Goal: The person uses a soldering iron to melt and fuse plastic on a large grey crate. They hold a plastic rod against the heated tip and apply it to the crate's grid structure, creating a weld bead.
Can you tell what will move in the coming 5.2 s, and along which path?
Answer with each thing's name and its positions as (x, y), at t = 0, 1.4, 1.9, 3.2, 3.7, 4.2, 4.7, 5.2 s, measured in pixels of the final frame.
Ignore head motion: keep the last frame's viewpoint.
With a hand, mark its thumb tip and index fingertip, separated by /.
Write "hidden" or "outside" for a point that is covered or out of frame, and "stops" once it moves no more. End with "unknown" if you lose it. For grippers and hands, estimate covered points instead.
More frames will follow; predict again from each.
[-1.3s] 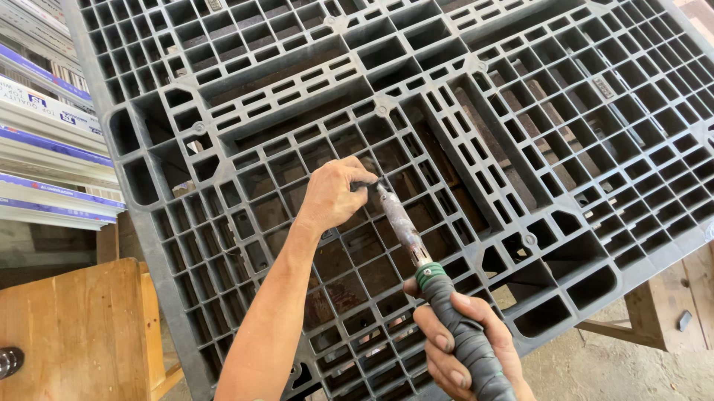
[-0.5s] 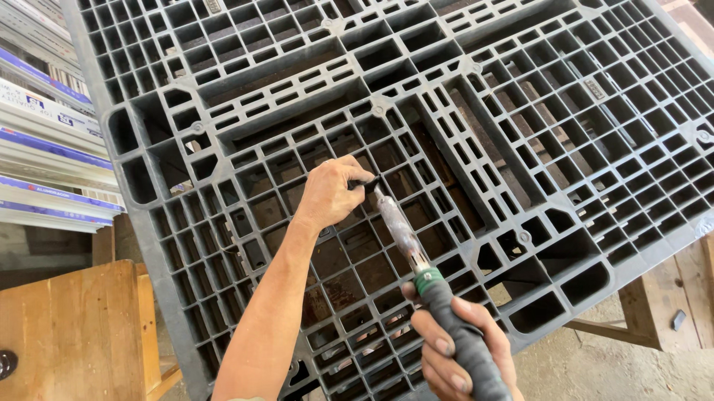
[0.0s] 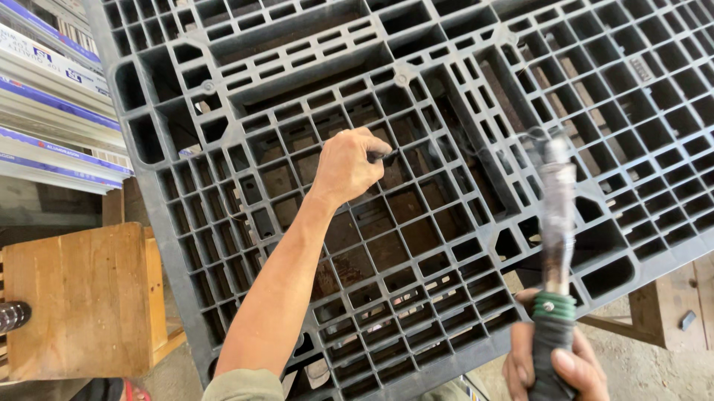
soldering iron with green collar: (554, 284) (554, 266) (541, 270) (548, 264) (549, 279) (560, 268) (562, 266) (565, 265)
left hand: (375, 164)/(387, 150) (377, 158)/(385, 151) (379, 152)/(376, 139) (366, 149)/(374, 135) unknown
right hand: (563, 357)/(522, 294) (524, 314)/(528, 270) (516, 325)/(519, 280) (525, 316)/(538, 272) (542, 306)/(546, 275) (538, 306)/(550, 276) stops

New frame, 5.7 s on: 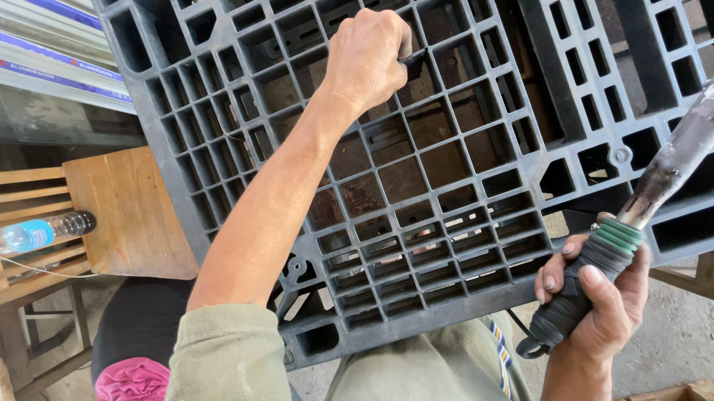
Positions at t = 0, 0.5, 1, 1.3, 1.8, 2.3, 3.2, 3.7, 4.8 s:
soldering iron with green collar: (630, 219) (614, 216) (596, 225) (582, 221) (627, 226) (597, 224) (627, 245) outside outside
small black plastic patch: (413, 63) (414, 61) (417, 55) (414, 54) (410, 53) (410, 53) (406, 54) (426, 80) hidden
left hand: (386, 62)/(398, 59) (393, 64)/(400, 58) (396, 64)/(404, 55) (398, 64)/(406, 54) (394, 66)/(404, 57) (396, 62)/(404, 53) (400, 69)/(406, 42) (332, 15)/(332, 6) outside
right hand: (588, 271)/(608, 235) (609, 279)/(593, 239) (567, 294)/(583, 241) (567, 291)/(595, 235) (591, 299)/(654, 243) (561, 285)/(613, 241) (567, 295)/(627, 259) (657, 332)/(709, 315) outside

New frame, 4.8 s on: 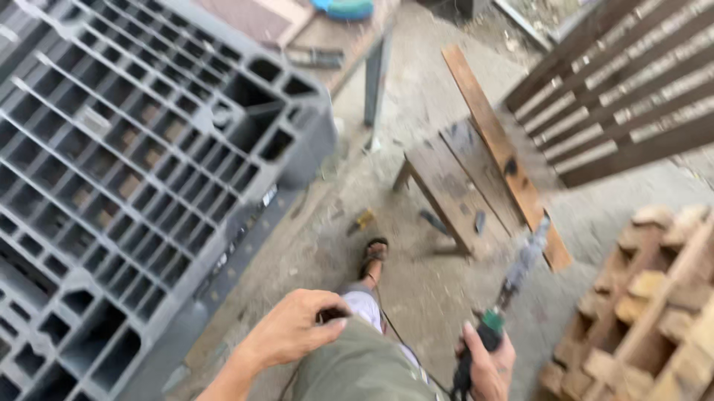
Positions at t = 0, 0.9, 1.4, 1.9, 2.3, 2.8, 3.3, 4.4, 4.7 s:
soldering iron with green collar: (503, 301) (572, 170) (575, 134) (550, 142) (467, 177) (465, 161) (461, 157) hidden hidden
thin dark plastic rod: hidden hidden (399, 122) (399, 122) (399, 122) (399, 114) (406, 14) outside (14, 244)
long flat dark strip: (312, 60) (340, 94) (307, 73) hidden hidden hidden (301, 69) hidden hidden
left hand: (340, 318)/(342, 304) (322, 99)/(322, 82) (319, 75)/(320, 56) (339, 42)/(334, 32) (419, 222)/(413, 224) (407, 209)/(403, 211) (407, 174)/(407, 177) (29, 334)/(25, 326) (30, 246)/(29, 239)
right hand: (466, 327)/(475, 314) (549, 197)/(555, 193) (557, 162)/(560, 158) (532, 174)/(536, 169) (471, 190)/(474, 191) (474, 174)/(472, 176) (462, 170)/(461, 172) unknown

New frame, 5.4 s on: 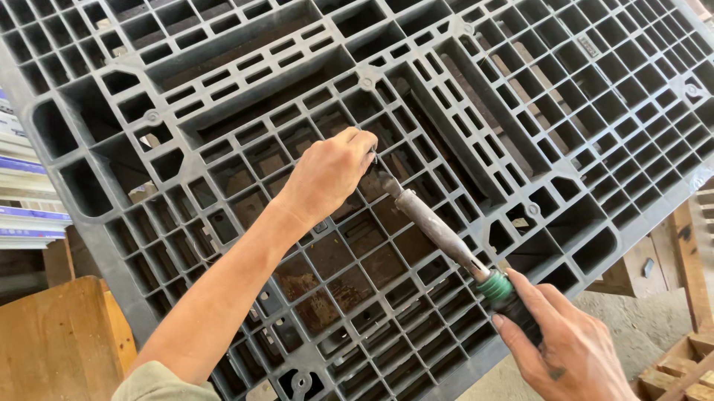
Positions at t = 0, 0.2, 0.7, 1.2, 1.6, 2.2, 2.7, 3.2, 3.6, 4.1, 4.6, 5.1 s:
soldering iron with green collar: (477, 271) (479, 269) (471, 266) (468, 265) (469, 264) (469, 263) (470, 262) (472, 262) (480, 258) stops
right hand: (496, 324)/(513, 273) (489, 320)/(509, 268) (482, 315)/(501, 263) (477, 312)/(497, 262) (479, 312)/(498, 261) (478, 310)/(498, 260) (479, 310)/(500, 259) (481, 310)/(502, 260) (493, 308)/(513, 263) (494, 307)/(512, 262) (490, 303)/(512, 256) (490, 303)/(512, 255)

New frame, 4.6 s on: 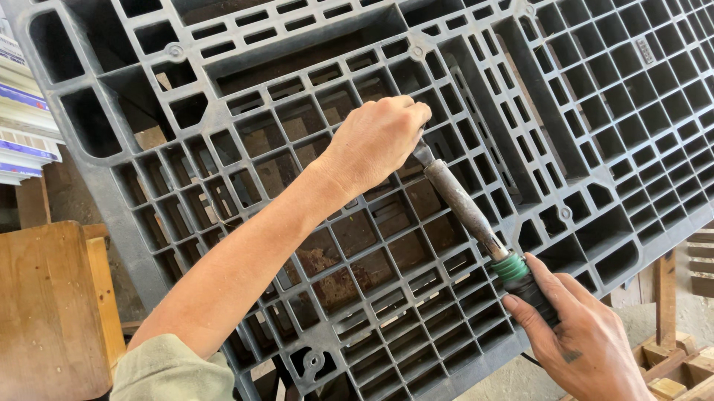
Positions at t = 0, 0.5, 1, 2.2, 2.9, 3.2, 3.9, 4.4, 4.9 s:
left hand: (418, 127)/(413, 128) (419, 131)/(414, 129) (417, 125)/(410, 131) (405, 118)/(424, 103) (412, 117)/(416, 115) (413, 118)/(416, 114) (413, 118)/(414, 117) (410, 118)/(414, 114) (404, 118)/(414, 116)

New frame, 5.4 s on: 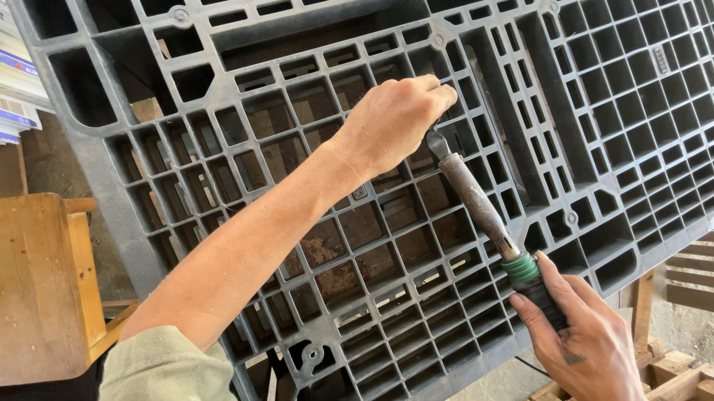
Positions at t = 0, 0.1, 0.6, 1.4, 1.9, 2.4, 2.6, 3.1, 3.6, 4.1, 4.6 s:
left hand: (424, 109)/(443, 98) (423, 109)/(441, 99) (424, 105)/(443, 98) (425, 105)/(445, 97) (425, 106)/(442, 99) (427, 105)/(445, 98) (425, 105)/(443, 98) (425, 105)/(444, 100) (426, 105)/(440, 102) (427, 107)/(438, 105) (426, 109)/(433, 108)

